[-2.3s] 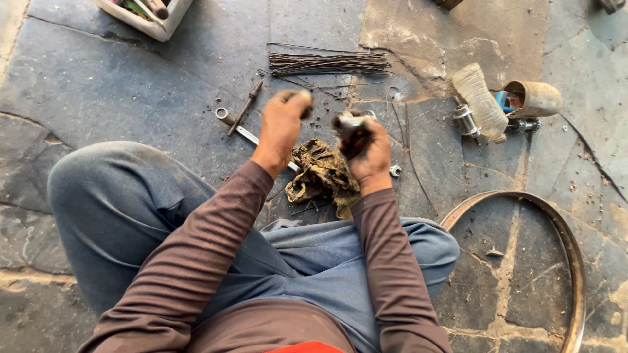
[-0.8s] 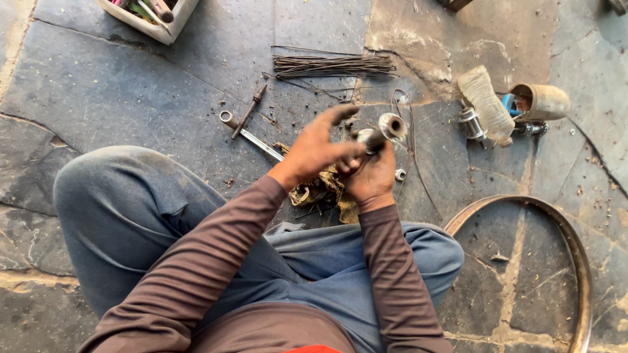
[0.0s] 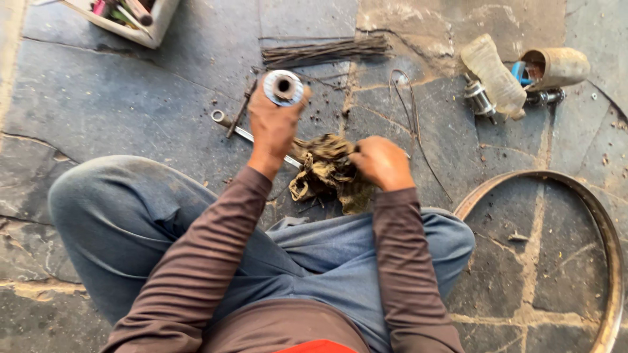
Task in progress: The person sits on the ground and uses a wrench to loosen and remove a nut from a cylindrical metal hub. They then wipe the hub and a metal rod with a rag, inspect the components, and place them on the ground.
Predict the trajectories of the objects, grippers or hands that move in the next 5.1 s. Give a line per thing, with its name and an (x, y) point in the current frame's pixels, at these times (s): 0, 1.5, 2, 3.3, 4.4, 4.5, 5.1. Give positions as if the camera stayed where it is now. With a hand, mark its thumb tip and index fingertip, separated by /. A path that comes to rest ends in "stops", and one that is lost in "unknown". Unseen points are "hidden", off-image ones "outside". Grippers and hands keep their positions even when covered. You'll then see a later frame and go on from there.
cylindrical metal wheel hub: (283, 90) (322, 117) (329, 125) (323, 121) (326, 120) (332, 126) (311, 131)
dirty brown rag: (331, 173) (358, 160) (324, 179) (322, 180) (323, 180) (323, 182) (315, 192)
left hand: (308, 89)/(295, 87) (336, 125)/(330, 106) (330, 124)/(335, 114) (325, 124)/(330, 111) (330, 116)/(332, 111) (331, 116)/(333, 114) (308, 94)/(308, 97)
right hand: (351, 155)/(359, 154) (383, 127)/(371, 115) (346, 145)/(343, 131) (339, 148)/(338, 127) (327, 150)/(335, 129) (339, 142)/(338, 132) (324, 153)/(329, 141)

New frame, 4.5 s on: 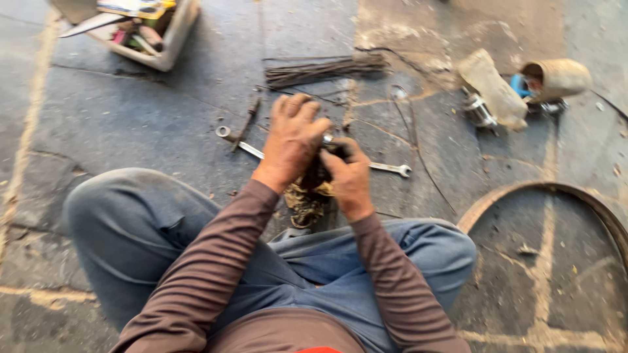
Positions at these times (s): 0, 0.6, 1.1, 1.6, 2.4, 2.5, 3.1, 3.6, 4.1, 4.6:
cylindrical metal wheel hub: (322, 137) (303, 142) (303, 140) (305, 135) (283, 143) (279, 138) (278, 132) (283, 138) (294, 140) (285, 133)
dirty brown rag: (310, 190) (308, 192) (307, 196) (305, 198) (300, 204) (302, 197) (315, 183) (299, 197) (306, 190) (308, 186)
left hand: (321, 128)/(323, 126) (299, 107)/(300, 110) (282, 105)/(284, 109) (278, 105)/(299, 109) (266, 103)/(280, 114) (262, 105)/(278, 111) (256, 107)/(273, 107) (264, 112)/(277, 109) (275, 103)/(287, 112) (265, 101)/(271, 103)
right hand: (329, 152)/(329, 142) (316, 163)/(320, 151) (310, 171)/(309, 161) (311, 173)/(311, 165) (304, 168)/(303, 160) (303, 167)/(301, 162) (350, 154)/(338, 148) (306, 174)/(308, 155) (311, 168)/(311, 163) (329, 163)/(324, 151)

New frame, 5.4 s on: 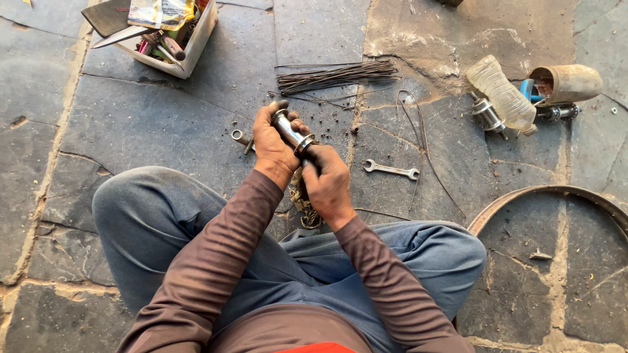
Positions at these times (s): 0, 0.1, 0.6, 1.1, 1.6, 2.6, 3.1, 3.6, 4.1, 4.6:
cylindrical metal wheel hub: (291, 134) (290, 133) (291, 133) (309, 133) (338, 134) (323, 123) (324, 127) (338, 127) (336, 129) (329, 136)
dirty brown rag: (306, 198) (307, 196) (308, 196) (321, 186) (322, 175) stops
left hand: (273, 100)/(285, 100) (273, 100)/(283, 99) (276, 97)/(283, 105) (279, 103)/(307, 111) (336, 129)/(345, 135) (321, 101)/(327, 110) (318, 103)/(323, 110) (332, 105)/(337, 114) (330, 108)/(333, 117) (325, 112)/(328, 120)
right hand: (313, 160)/(314, 147) (312, 159)/(309, 151) (316, 163)/(314, 148) (328, 161)/(342, 131) (313, 139)/(335, 110) (423, 141)/(438, 141) (432, 110)/(441, 100) (429, 101)/(444, 78) (417, 121)/(418, 128) (437, 123)/(453, 122)

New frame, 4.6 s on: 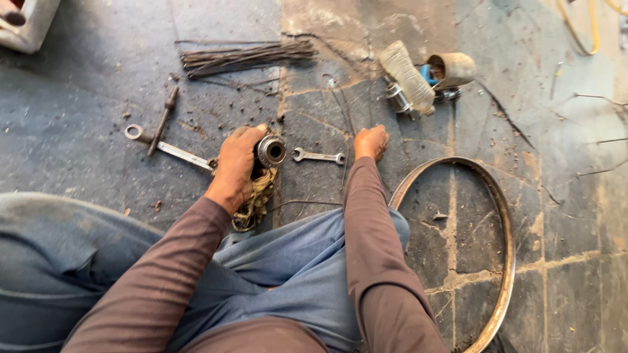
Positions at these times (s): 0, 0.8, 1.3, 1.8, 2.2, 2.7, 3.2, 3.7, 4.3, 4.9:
cylindrical metal wheel hub: (269, 151) (276, 154) (273, 153) (270, 153) (270, 142) (269, 136) (280, 140) (272, 134) (270, 141) (277, 147)
thin metal spoke: hidden (412, 141) (349, 128) (385, 141) (342, 182) (326, 166) (311, 151) (381, 160) (395, 194) (301, 165)
left hand: (262, 125)/(266, 133) (273, 123)/(276, 132) (269, 119)/(267, 131) (260, 126)/(270, 143) (255, 126)/(272, 139) (256, 115)/(254, 122) (266, 109)/(278, 123) (253, 108)/(266, 123) (264, 104)/(268, 121) (274, 109)/(278, 122)
right hand: (366, 125)/(380, 123) (335, 138)/(336, 138) (293, 163)/(294, 161) (294, 148)/(301, 144) (291, 160)/(280, 151) (303, 147)/(304, 150) (326, 137)/(313, 152) (332, 140)/(320, 141) (324, 158)/(316, 153) (311, 155)/(301, 163)

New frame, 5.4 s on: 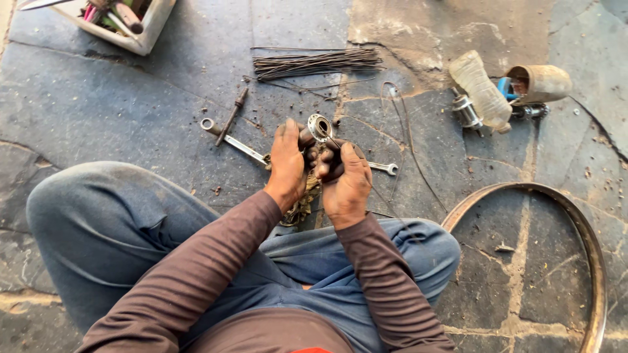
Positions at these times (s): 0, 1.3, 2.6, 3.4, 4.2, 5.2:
thin metal spoke: (371, 186) (389, 165) (379, 145) (391, 162) (406, 158) (454, 135)
left hand: (288, 121)/(302, 129) (299, 100)/(310, 112) (304, 110)/(318, 123) (305, 110)/(320, 125) (306, 109)/(320, 125) (315, 119)/(307, 104)
right hand: (348, 147)/(333, 143) (367, 164)/(362, 153) (369, 141)/(361, 135) (368, 145)/(360, 138) (368, 148)/(366, 141) (380, 140)/(376, 139)

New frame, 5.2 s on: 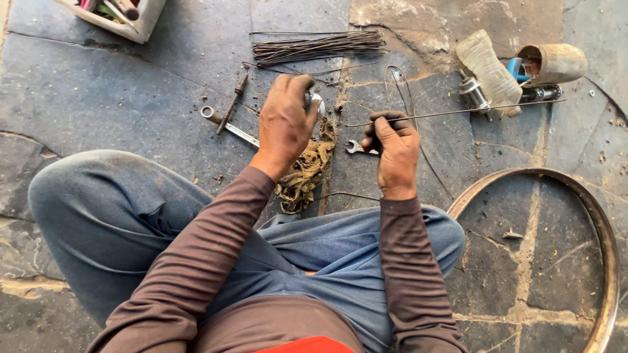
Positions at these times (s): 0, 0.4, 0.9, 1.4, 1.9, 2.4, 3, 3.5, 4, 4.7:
cylindrical metal wheel hub: (312, 104) (305, 102) (314, 98) (306, 113) (302, 112) (271, 74) (251, 96) (301, 159) (274, 132) (267, 138)
dirty brown rag: (306, 170) (306, 170) (306, 170) (306, 170) (306, 170) (306, 170) (285, 180) (287, 207) (281, 202) (289, 201)
thin metal spoke: (455, 112) (461, 116) (430, 114) (452, 139) (401, 147) (397, 117) hidden hidden hidden hidden
left hand: (312, 100)/(304, 84) (308, 98)/(295, 90) (310, 92)/(320, 113) (309, 96)/(325, 113) (304, 93)/(319, 108) (288, 72)/(280, 69) (202, 65)/(254, 75) (270, 122)/(318, 138) (220, 94)/(266, 105) (216, 93)/(259, 98)
right hand: (379, 119)/(375, 118) (376, 121)/(372, 121) (357, 126)/(352, 124) (354, 129)/(350, 122) (333, 133)/(330, 126) (358, 127)/(357, 136) (315, 148)/(311, 138) (326, 148)/(323, 141) (301, 159)/(304, 146) (315, 163)/(313, 152)

